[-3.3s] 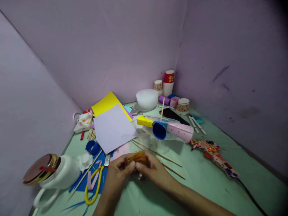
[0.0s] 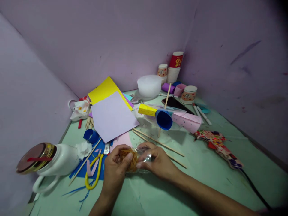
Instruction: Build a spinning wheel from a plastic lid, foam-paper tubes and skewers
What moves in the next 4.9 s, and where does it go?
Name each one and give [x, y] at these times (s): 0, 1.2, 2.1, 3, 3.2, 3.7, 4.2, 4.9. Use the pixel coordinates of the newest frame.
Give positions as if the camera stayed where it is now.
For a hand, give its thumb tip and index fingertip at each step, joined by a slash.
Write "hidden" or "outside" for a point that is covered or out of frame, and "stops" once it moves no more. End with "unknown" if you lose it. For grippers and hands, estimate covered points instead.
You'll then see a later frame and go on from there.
clear bag of rubber bands: [133, 160] [109, 142] stops
tan rubber band: hidden [142, 148] [121, 152] [135, 144] [136, 144] [137, 144] [142, 148] [144, 149]
pair of wooden skewers: [161, 148] [161, 148] [153, 144] [154, 160] [158, 165] [170, 171] [176, 178] [171, 181]
left hand: [133, 153]/[130, 149] [102, 140]/[86, 133] [122, 154]/[122, 155] [136, 140]/[139, 144] [136, 142]/[140, 146] [138, 145]/[140, 143] [140, 148]/[140, 148] [146, 152]/[144, 153]
right hand: [134, 166]/[137, 164] [147, 149]/[149, 151] [143, 140]/[143, 141] [142, 158]/[142, 162] [144, 157]/[145, 162] [144, 155]/[138, 138] [148, 155]/[141, 143] [151, 157]/[144, 144]

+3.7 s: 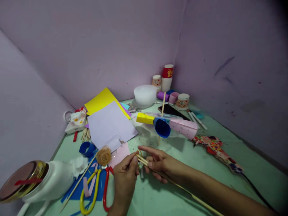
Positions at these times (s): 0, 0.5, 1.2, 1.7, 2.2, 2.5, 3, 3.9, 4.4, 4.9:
tan rubber band: [137, 155] [142, 158] [145, 160] [146, 161] [140, 150] [138, 139] [141, 141] [143, 152] [149, 159] hidden
pair of wooden skewers: [173, 183] [180, 191] [176, 195] [176, 196] [151, 194] [142, 179] [147, 157] [142, 167] [146, 172] [150, 163]
left hand: [139, 156]/[140, 153] [140, 159]/[141, 159] [148, 164]/[145, 165] [150, 162]/[148, 165] [148, 151]/[145, 163] [144, 143]/[141, 152] [133, 138]/[132, 146] [147, 148]/[143, 154] [148, 160]/[143, 160] [148, 168]/[140, 180]
right hand: [146, 167]/[138, 148] [149, 167]/[141, 153] [153, 168]/[144, 154] [151, 171]/[148, 158] [147, 161]/[142, 153] [148, 162]/[137, 153] [150, 151]/[144, 142] [145, 161]/[140, 154] [152, 166]/[143, 154] [146, 168]/[139, 158]

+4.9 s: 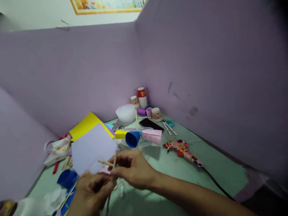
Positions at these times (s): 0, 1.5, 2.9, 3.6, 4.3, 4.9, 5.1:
tan rubber band: hidden [119, 169] [112, 159] [113, 160] [114, 161] [120, 153] [119, 159]
pair of wooden skewers: [113, 170] [116, 171] [114, 178] [120, 157] [121, 173] [122, 153] [120, 163]
left hand: [116, 178]/[111, 193] [119, 176]/[119, 184] [108, 157]/[112, 158] [123, 173]/[132, 171] [104, 159]/[99, 165] [121, 166]/[126, 166] [125, 178]/[130, 167]
right hand: [108, 175]/[105, 169] [114, 164]/[111, 163] [113, 170]/[115, 166] [122, 161]/[123, 164] [118, 164]/[116, 161] [119, 157]/[119, 152] [119, 157]/[119, 151]

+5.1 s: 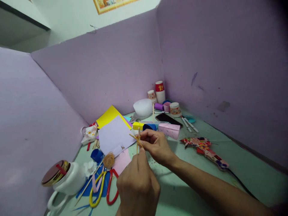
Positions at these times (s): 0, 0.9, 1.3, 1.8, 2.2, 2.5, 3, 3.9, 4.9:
tan rubber band: [139, 143] [136, 138] [138, 140] [139, 142] [141, 147] [139, 147] [139, 146] [137, 148] [136, 142]
pair of wooden skewers: [139, 147] [142, 157] [142, 156] [141, 148] [142, 149] [141, 149] [141, 146] [138, 148] [138, 146]
left hand: [143, 158]/[148, 151] [141, 126]/[141, 127] [137, 144]/[136, 144] [141, 157]/[141, 149] [140, 162]/[143, 164] [140, 164]/[143, 157] [143, 165]/[145, 150] [139, 159]/[142, 151] [138, 151]/[137, 143]
right hand: [138, 143]/[138, 138] [138, 149]/[133, 147] [138, 143]/[135, 139] [138, 143]/[136, 135] [140, 140]/[138, 134] [139, 142]/[138, 136] [138, 143]/[138, 138] [136, 144]/[136, 147] [137, 143]/[136, 143]

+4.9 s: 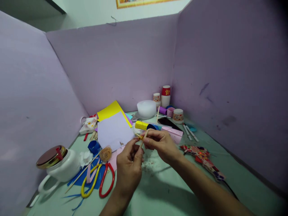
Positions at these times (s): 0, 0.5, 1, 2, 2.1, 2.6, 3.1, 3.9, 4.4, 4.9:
tan rubber band: [141, 139] [142, 140] [150, 146] [143, 146] [142, 143] [146, 141] [149, 138] [152, 136] [152, 134] [152, 132]
pair of wooden skewers: [143, 143] [143, 144] [145, 142] [147, 145] [147, 144] [144, 151] [148, 145] [147, 149] [160, 144] [154, 141]
left hand: [141, 148]/[141, 140] [141, 143]/[144, 145] [147, 157]/[156, 146] [138, 142]/[135, 135] [142, 140]/[136, 132] [144, 142]/[153, 136] [146, 138]/[148, 142] [150, 131]/[148, 143] [158, 147]/[162, 147] [150, 143]/[152, 149]
right hand: [143, 139]/[141, 140] [143, 138]/[141, 139] [143, 141]/[141, 142] [147, 144]/[145, 143] [146, 146]/[143, 144] [146, 143]/[144, 144] [148, 140]/[144, 141] [148, 139]/[146, 139] [155, 140]/[152, 145] [148, 139]/[145, 138]

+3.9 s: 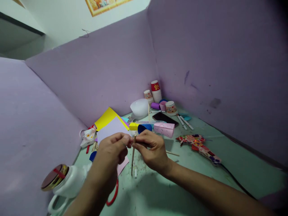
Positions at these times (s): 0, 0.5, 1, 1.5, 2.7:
tan rubber band: [134, 140] [134, 137] [135, 135] [136, 133] [133, 142]
pair of wooden skewers: [134, 152] [145, 145] [140, 143] [140, 151] [134, 144]
left hand: [130, 136]/[132, 148] [139, 150]/[145, 149] [132, 148]/[136, 152] [127, 153]/[127, 145] [135, 142]/[136, 146]
right hand: [134, 143]/[131, 144] [140, 143]/[136, 149] [134, 143]/[131, 142] [135, 135]/[133, 132] [134, 142]/[139, 144]

